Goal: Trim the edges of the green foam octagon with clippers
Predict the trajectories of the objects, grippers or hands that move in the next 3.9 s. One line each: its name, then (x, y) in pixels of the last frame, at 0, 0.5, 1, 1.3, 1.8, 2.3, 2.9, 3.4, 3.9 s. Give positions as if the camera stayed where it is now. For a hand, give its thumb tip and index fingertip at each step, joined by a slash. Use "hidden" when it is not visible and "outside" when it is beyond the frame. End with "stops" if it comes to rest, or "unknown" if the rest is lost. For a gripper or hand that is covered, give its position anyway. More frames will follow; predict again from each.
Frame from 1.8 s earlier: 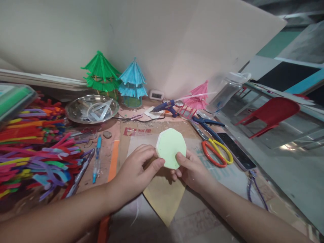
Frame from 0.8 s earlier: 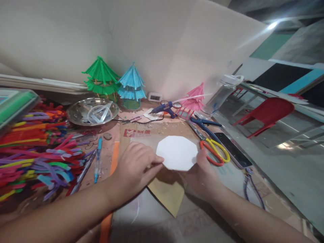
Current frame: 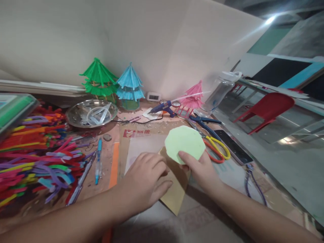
green and white foam octagon: (185, 144) (173, 147) (169, 144) (172, 151) (172, 138) (171, 142) (170, 144) (170, 148) (178, 145)
left hand: (170, 181)/(167, 177) (168, 183)/(168, 172) (167, 182)/(167, 175) (168, 183)/(167, 174) (167, 182)/(167, 174) (157, 154)/(160, 157) (159, 154)/(158, 159) (158, 152)/(153, 164) (167, 182)/(168, 171)
right hand: (176, 152)/(174, 151) (171, 153)/(169, 155) (171, 154)/(167, 153) (171, 157)/(170, 161) (171, 146)/(171, 149) (175, 144)/(169, 155) (168, 157)/(167, 165) (170, 157)/(168, 164) (173, 154)/(175, 154)

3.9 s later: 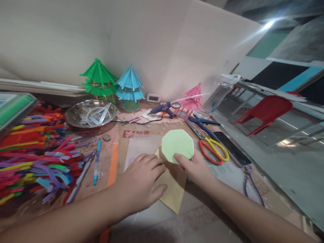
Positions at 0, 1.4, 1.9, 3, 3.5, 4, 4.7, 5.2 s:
green and white foam octagon: (178, 146) (188, 143) (185, 143) (186, 127) (185, 129) (179, 137) (171, 150) (172, 160)
yellow sandpaper sheet: (167, 180) (168, 177) (187, 191) (158, 158) (163, 166) (168, 175) (161, 175) (158, 175)
left hand: (166, 183)/(167, 173) (164, 182)/(163, 171) (195, 223)/(192, 183) (157, 162)/(157, 156) unknown
right hand: (172, 155)/(174, 155) (182, 150)/(182, 147) (182, 147)/(183, 143) (183, 131)/(182, 126) (183, 132)/(183, 127) (178, 140)/(177, 140) (170, 153)/(168, 149) (170, 164)/(166, 159)

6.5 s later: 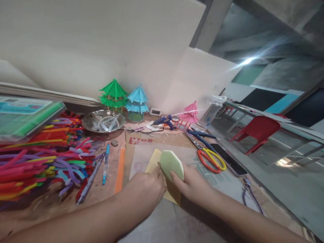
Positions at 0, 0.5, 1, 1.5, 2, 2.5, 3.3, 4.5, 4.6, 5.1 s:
green and white foam octagon: (172, 166) (171, 164) (174, 136) (167, 146) (168, 143) (175, 142) (175, 160) (164, 148) (162, 143) (168, 146)
yellow sandpaper sheet: (163, 175) (164, 174) (166, 172) (161, 183) (161, 183) (164, 169) (162, 170) (164, 170) (164, 169) (162, 174)
left hand: (160, 185)/(163, 180) (155, 184)/(162, 180) (162, 175)/(160, 173) (159, 157)/(158, 155) (159, 155)/(160, 161) (160, 178)/(162, 171) (160, 178)/(157, 173) (161, 178)/(157, 173) (160, 178)/(157, 173) (157, 156)/(157, 156)
right hand: (169, 168)/(164, 164) (169, 169)/(164, 162) (175, 138)/(173, 143) (171, 146)/(166, 152) (170, 151)/(166, 147) (173, 146)/(171, 144) (170, 164)/(167, 165) (163, 157)/(162, 156) (162, 149)/(161, 148) (170, 146)/(167, 152)

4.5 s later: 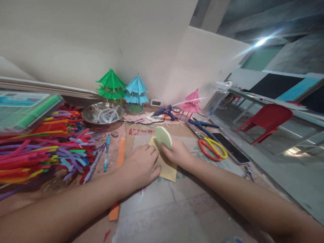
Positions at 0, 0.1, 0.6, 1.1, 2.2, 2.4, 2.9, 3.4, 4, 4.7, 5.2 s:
green and white foam octagon: (163, 138) (161, 134) (166, 136) (164, 138) (165, 138) (166, 142) (163, 139) (164, 142) (167, 136) (166, 139) (174, 134)
left hand: (159, 166)/(156, 163) (159, 166)/(156, 162) (155, 146)/(155, 146) (155, 140)/(151, 150) (158, 162)/(159, 159) (158, 163)/(158, 159) (158, 162)/(159, 160) (158, 163)/(158, 160) (155, 162)/(159, 157) (156, 144)/(150, 152) (156, 156)/(159, 156)
right hand: (162, 147)/(161, 146) (160, 139)/(160, 138) (167, 136)/(165, 142) (165, 142)/(165, 147) (164, 139)/(161, 129) (166, 145)/(162, 132) (163, 144)/(160, 129) (164, 147)/(161, 131) (165, 135)/(163, 127) (169, 136)/(163, 135) (166, 139)/(167, 142)

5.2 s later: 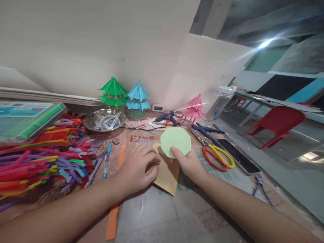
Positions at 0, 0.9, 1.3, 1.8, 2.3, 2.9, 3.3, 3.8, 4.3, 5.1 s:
green and white foam octagon: (176, 142) (168, 154) (163, 147) (161, 146) (161, 151) (167, 141) (163, 142) (162, 140) (166, 140) (167, 155)
left hand: (157, 166)/(160, 166) (158, 173)/(156, 162) (158, 172)/(154, 163) (158, 172)/(155, 164) (157, 172)/(155, 165) (157, 168)/(155, 161) (151, 150)/(154, 153) (152, 150)/(151, 156) (150, 157)/(151, 155) (152, 165)/(152, 161)
right hand: (168, 147)/(169, 150) (168, 155)/(165, 138) (165, 151)/(162, 135) (163, 151)/(160, 136) (162, 155)/(159, 139) (167, 138)/(168, 126) (167, 138)/(166, 127) (166, 143)/(159, 140) (164, 142)/(163, 144) (166, 160)/(161, 150)

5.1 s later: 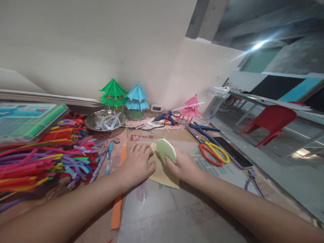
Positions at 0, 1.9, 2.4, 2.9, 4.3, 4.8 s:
green and white foam octagon: (166, 152) (161, 141) (165, 140) (164, 142) (171, 159) (176, 154)
left hand: (152, 161)/(152, 158) (148, 141)/(146, 151) (151, 146)/(149, 151) (151, 144)/(148, 155) (159, 169)/(156, 161) (159, 159)/(163, 147)
right hand: (165, 157)/(160, 148) (171, 143)/(171, 123) (168, 138)/(166, 131) (169, 147)/(170, 122) (170, 159)/(168, 160) (175, 148)/(172, 153)

